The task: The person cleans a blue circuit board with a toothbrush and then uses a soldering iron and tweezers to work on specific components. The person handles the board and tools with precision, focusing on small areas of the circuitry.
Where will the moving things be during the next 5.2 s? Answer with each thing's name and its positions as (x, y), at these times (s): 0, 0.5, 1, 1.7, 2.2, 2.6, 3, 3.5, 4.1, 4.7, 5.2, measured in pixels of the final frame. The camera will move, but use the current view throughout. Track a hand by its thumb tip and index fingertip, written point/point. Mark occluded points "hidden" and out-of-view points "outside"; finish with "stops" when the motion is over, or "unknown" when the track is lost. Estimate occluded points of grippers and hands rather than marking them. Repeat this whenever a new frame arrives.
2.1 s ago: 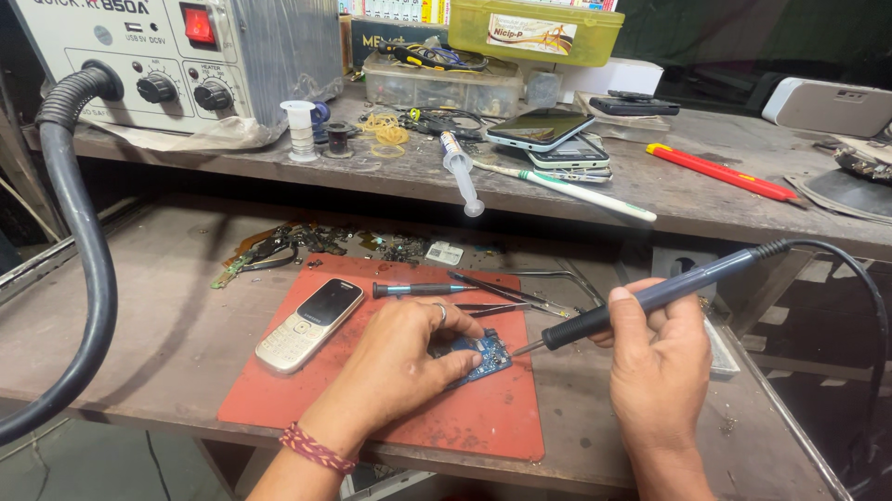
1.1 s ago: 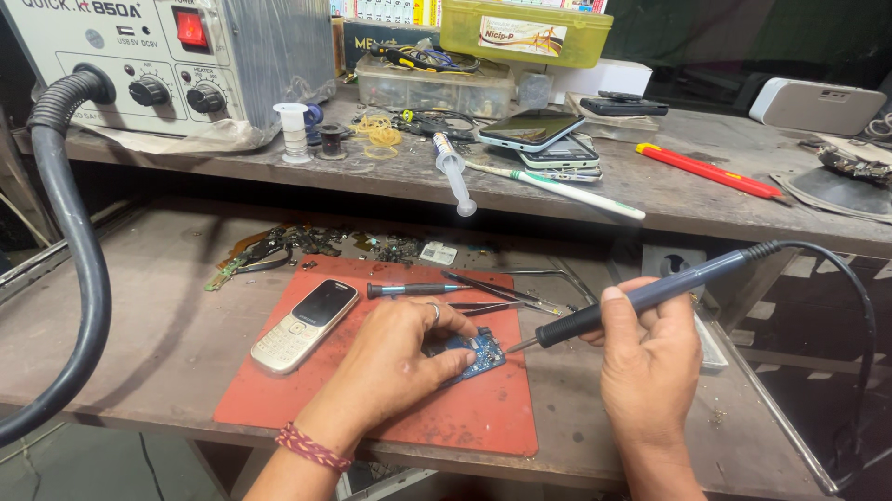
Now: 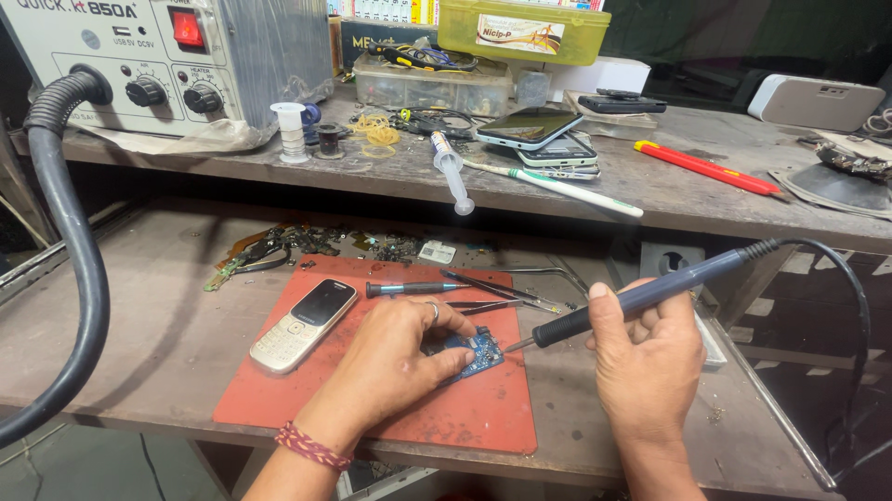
black tweezers: (482, 306) (482, 306) (482, 309) (464, 249) (463, 279) (482, 292) (483, 295) (485, 295) (482, 295) (475, 285) (475, 286)
left hand: (467, 358)/(468, 334) (467, 357)/(468, 336) (458, 317)/(463, 288) (445, 273)/(460, 259) (462, 290)/(470, 281) (478, 302)/(489, 292) (476, 306)/(487, 296) (478, 305)/(487, 298) (475, 307)/(487, 295) (470, 301)/(477, 283) (470, 304)/(477, 286)

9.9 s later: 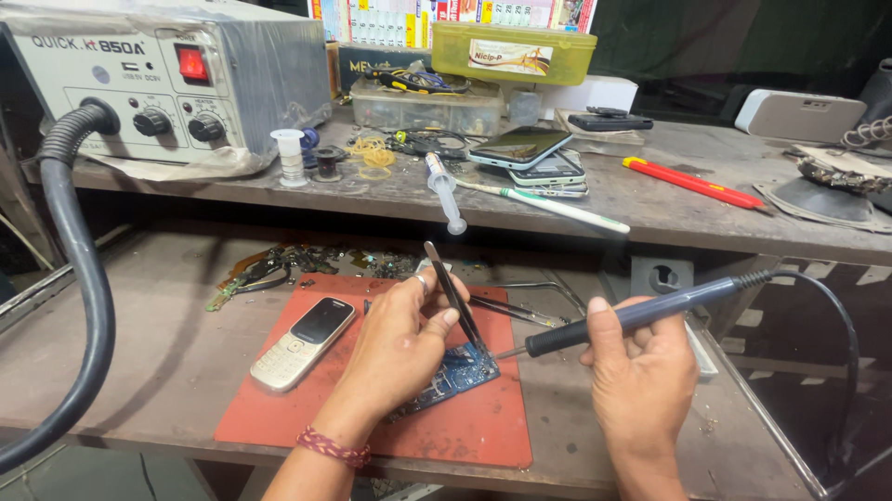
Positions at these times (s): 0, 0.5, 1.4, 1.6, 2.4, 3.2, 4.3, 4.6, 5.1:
blue circuit board: (445, 380) (445, 380) (445, 380) (445, 380) (445, 380) (462, 381) stops
black tweezers: (454, 296) (458, 299) (429, 280) (433, 278) (476, 333) stops
left hand: (450, 311)/(459, 291) (454, 314)/(464, 298) (426, 295)/(429, 274) (423, 279)/(436, 254) (447, 331)/(448, 325) (463, 411)/(471, 342) (461, 376)/(457, 338) (461, 380)/(459, 343) (460, 381)/(465, 346)

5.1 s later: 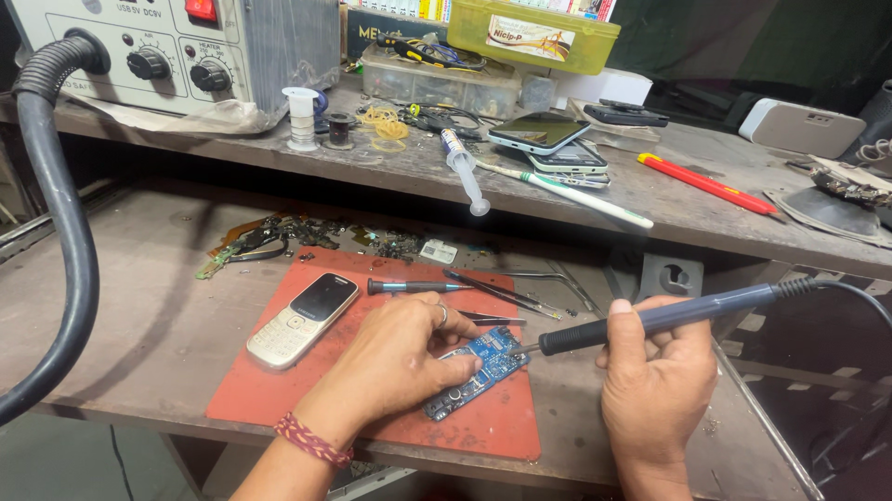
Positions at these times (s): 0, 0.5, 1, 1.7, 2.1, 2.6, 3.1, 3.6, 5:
blue soldering iron: (656, 319) (652, 319) (653, 316) (646, 300) (632, 287) (662, 299) (645, 308) (645, 308) (636, 313)
right hand: (618, 303)/(632, 311) (616, 306)/(630, 312) (617, 305)/(631, 313) (616, 288)/(620, 296) (610, 281)/(612, 280) (631, 298)/(633, 286) (614, 309)/(622, 296) (607, 310)/(619, 297) (582, 323)/(607, 293)

